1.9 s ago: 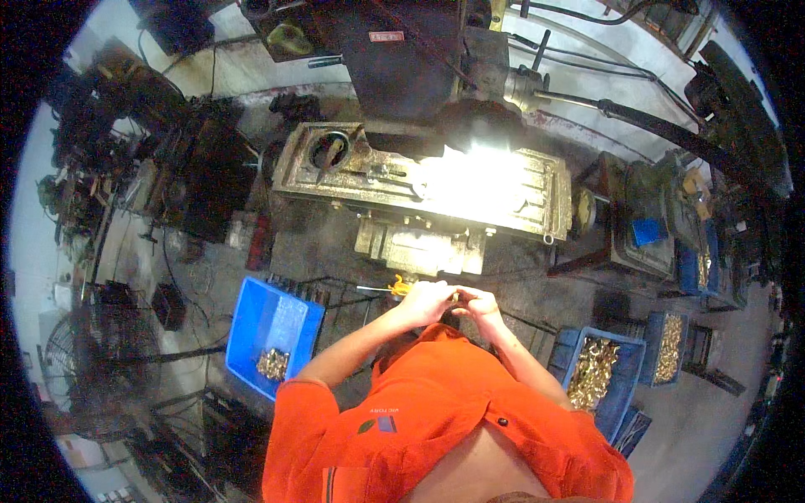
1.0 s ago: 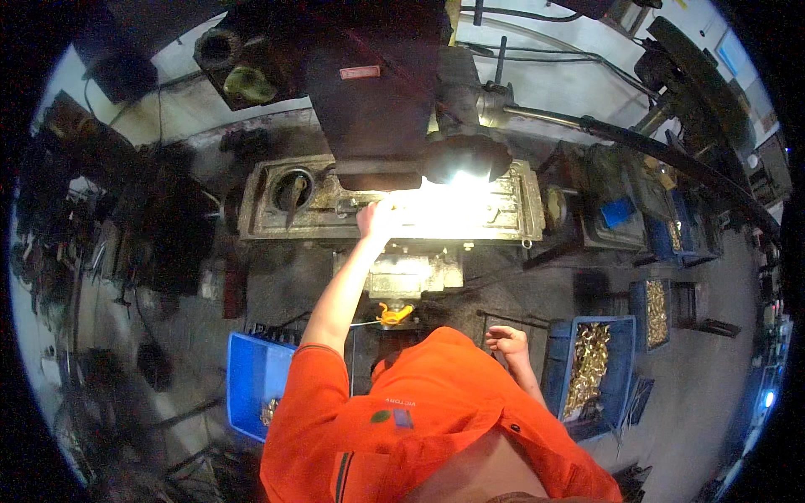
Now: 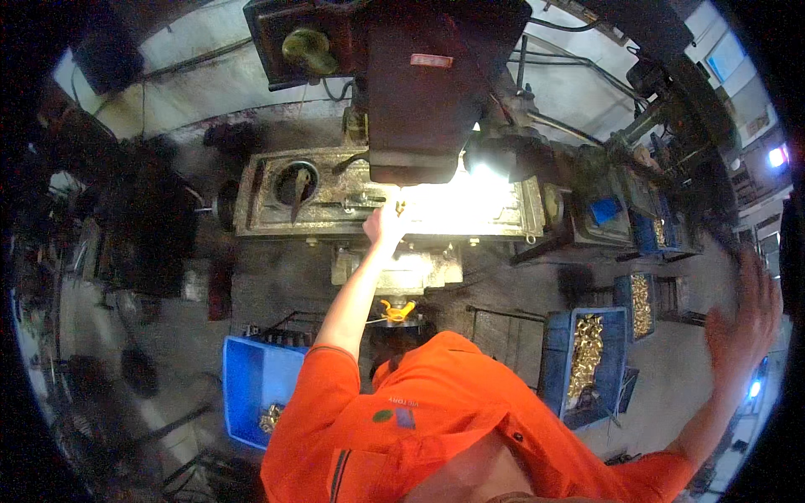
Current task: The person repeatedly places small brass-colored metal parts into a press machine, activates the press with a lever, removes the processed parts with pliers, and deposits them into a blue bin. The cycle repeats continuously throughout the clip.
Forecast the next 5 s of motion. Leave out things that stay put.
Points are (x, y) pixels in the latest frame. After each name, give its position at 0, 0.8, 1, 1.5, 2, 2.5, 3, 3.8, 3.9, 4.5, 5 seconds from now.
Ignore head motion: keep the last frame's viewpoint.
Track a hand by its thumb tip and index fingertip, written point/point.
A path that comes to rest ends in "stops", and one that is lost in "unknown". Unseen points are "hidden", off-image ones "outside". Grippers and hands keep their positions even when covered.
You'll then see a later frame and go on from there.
long black press lever: (642, 170) (552, 248) (538, 245) (529, 243) (523, 237) (519, 233) (516, 229) (514, 225) stops
left hand: (410, 210)/(395, 192) (410, 207)/(393, 212) (406, 206)/(389, 212) (404, 206)/(386, 213) (404, 205)/(388, 209) (401, 206)/(383, 213) (401, 204)/(384, 207) (401, 205)/(387, 202) (401, 205)/(386, 202) (401, 202)/(384, 214) (400, 203)/(383, 213)
right hand: (741, 309)/(752, 247) (549, 350)/(549, 338) (537, 339)/(538, 333) (527, 331)/(529, 329) (521, 328)/(527, 326) (516, 322)/(522, 321) (512, 318)/(518, 318) (511, 315)/(517, 316) stops

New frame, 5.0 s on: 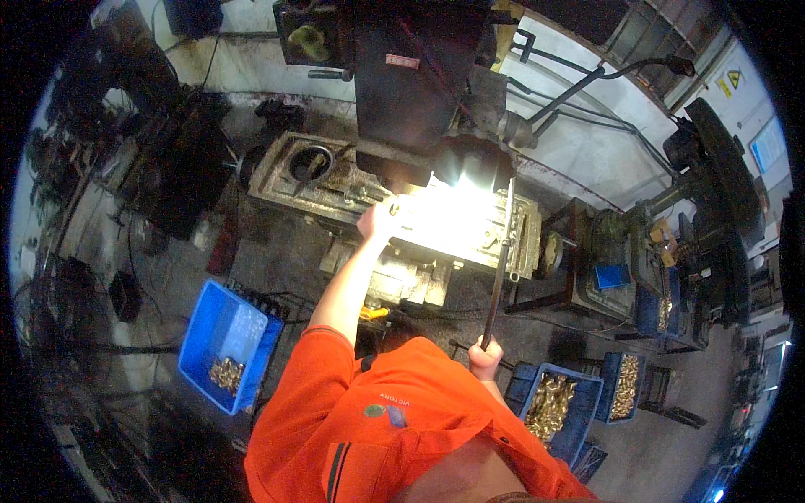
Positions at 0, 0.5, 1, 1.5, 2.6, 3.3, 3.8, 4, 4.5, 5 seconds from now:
long black press lever: (503, 260) (499, 254) (496, 253) (496, 254) (495, 253) (489, 250) (485, 251) stops

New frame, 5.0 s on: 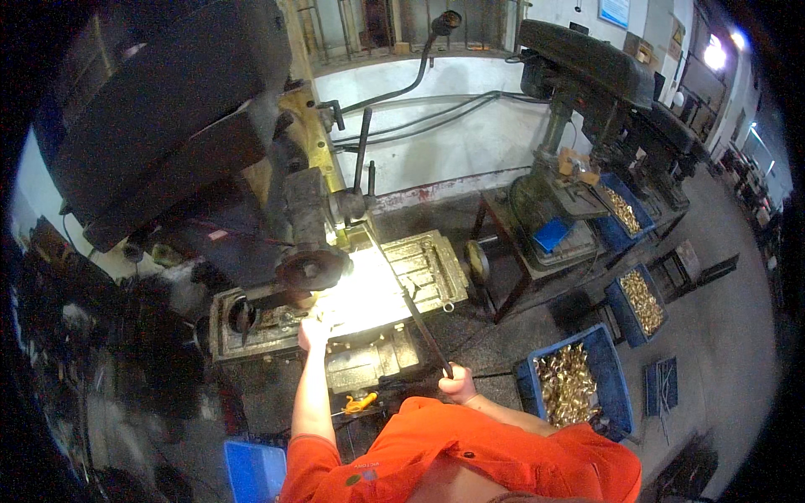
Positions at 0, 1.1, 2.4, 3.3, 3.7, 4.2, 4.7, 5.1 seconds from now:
long black press lever: (410, 303) (420, 316) (445, 179) stops
yellow air blow gun: (360, 404) (360, 404) (360, 404) (360, 404) (360, 404) (361, 402) (357, 403) (393, 403)
small brass part: (320, 316) hidden (324, 315) (462, 381) hidden hidden hidden hidden
left hand: (329, 313)/(322, 328) (330, 306)/(321, 327) (331, 310)/(326, 310) (463, 389)/(459, 379) (361, 384)/(363, 379) (354, 410)/(350, 400) (355, 408)/(348, 402) (379, 413)/(378, 403)
right hand: (446, 378)/(450, 378) (459, 412)/(467, 385) (496, 420)/(493, 406) (469, 395)/(457, 381) (557, 409)/(558, 400) (486, 485)/(461, 437) outside (420, 412)/(403, 391)

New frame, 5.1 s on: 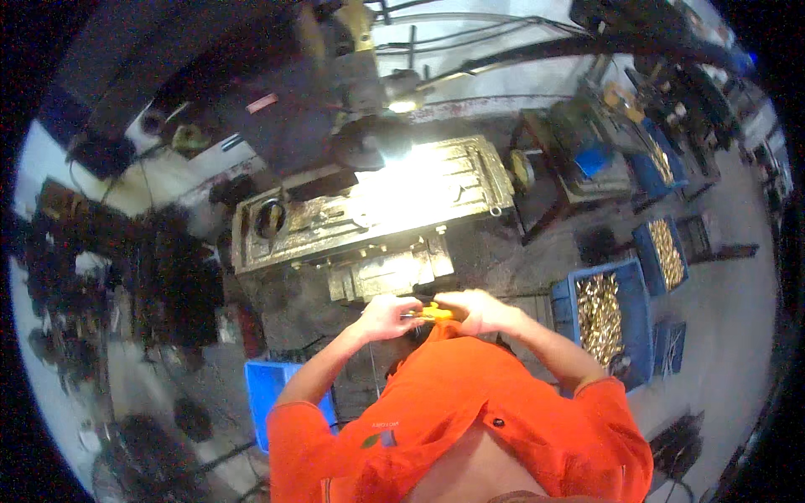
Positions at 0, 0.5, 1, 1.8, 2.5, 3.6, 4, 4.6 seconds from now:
yellow air blow gun: (433, 312) (427, 259) (406, 239) (399, 310) (386, 316) stops
small brass part: hidden hidden hidden hidden hidden hidden (310, 346) (429, 301)
left hand: (418, 323)/(417, 311) (341, 283)/(342, 284) (355, 289)/(358, 286) (392, 319)/(390, 311) (355, 316)/(349, 313) (303, 426)/(299, 423) (317, 356)/(305, 347) (421, 318)/(418, 304)
right hand: (462, 322)/(445, 298) (445, 278)/(444, 268) (419, 257)/(425, 250) (414, 321)/(405, 307) (477, 327)/(465, 318) (425, 341)/(415, 334) (369, 328)/(359, 331) (439, 295)/(424, 295)

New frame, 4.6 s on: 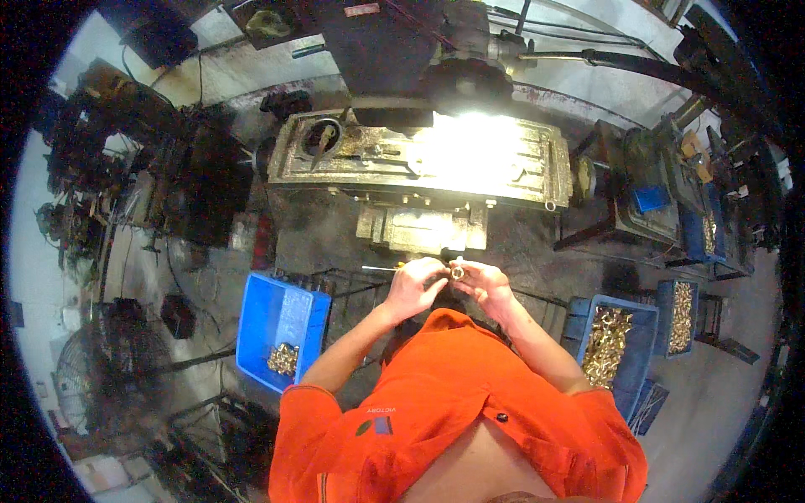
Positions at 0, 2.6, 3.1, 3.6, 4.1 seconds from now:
long black press lever: (642, 67) (587, 206) (569, 214) (536, 206) (529, 202)
small brass part: (458, 269) (419, 164) (418, 162) (411, 164) (410, 165)
left hand: (444, 283)/(446, 268) (430, 162)/(417, 165) (427, 164)/(412, 167) (424, 166)/(407, 170) (422, 164)/(406, 176)
right hand: (469, 267)/(454, 261) (591, 356)/(583, 339) (551, 334)/(557, 331) (530, 317)/(532, 317) (526, 304)/(526, 308)

